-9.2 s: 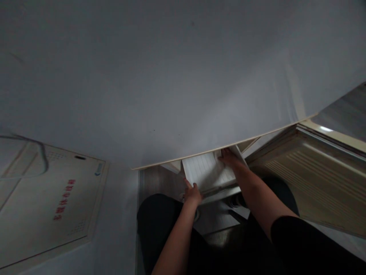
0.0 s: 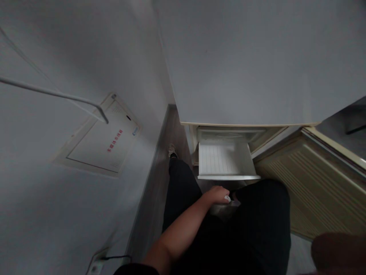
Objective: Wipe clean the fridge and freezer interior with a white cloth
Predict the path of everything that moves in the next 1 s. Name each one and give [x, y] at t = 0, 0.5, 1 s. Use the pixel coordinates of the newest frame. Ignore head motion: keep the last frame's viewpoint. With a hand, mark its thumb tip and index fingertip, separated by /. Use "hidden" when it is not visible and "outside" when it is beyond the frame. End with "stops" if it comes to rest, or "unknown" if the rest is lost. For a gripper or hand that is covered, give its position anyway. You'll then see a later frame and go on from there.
white cloth: [228, 199] [226, 199] [227, 183]
left hand: [228, 204]/[227, 200] [227, 204]/[227, 201] [222, 178]/[222, 177]

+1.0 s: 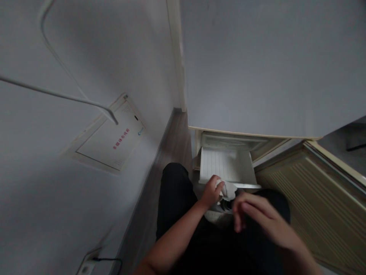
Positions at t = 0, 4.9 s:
white cloth: [228, 189] [202, 177]
right hand: [211, 199]/[208, 192] [201, 190]/[202, 182]

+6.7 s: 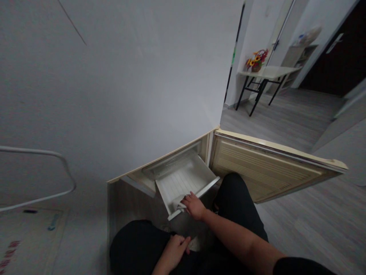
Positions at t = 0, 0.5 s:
white cloth: [180, 202] [207, 177]
left hand: [192, 235]/[190, 253] [185, 226]/[185, 223]
right hand: [184, 210]/[180, 203] [211, 180]/[213, 174]

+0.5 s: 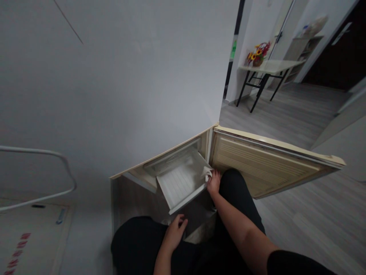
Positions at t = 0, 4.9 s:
left hand: [186, 220]/[186, 218] [197, 228]/[195, 224]

